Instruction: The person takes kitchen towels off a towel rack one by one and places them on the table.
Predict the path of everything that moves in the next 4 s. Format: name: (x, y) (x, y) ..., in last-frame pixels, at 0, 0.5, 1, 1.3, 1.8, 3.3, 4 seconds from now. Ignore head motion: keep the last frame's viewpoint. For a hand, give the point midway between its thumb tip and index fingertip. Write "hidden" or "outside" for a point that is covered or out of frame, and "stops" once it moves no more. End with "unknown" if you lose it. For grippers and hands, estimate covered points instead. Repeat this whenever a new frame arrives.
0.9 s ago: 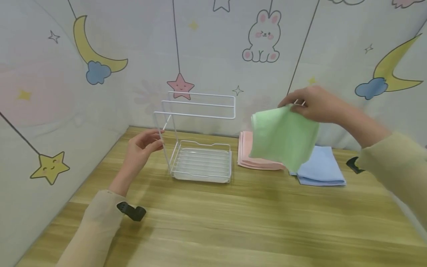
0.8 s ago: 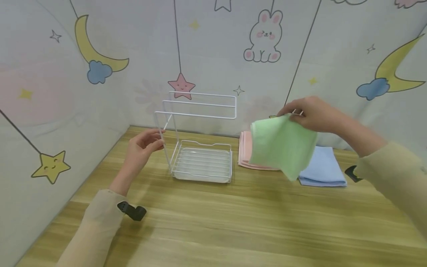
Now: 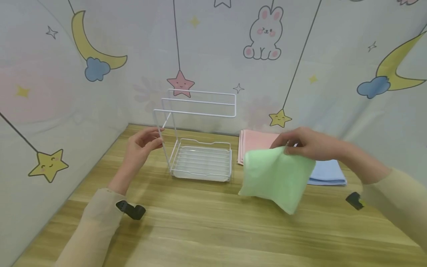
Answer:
green towel: (277, 178) (272, 201) (269, 198) (263, 193) stops
right hand: (272, 151) (268, 170) (261, 169) (257, 165) (257, 166) (261, 169) (263, 165)

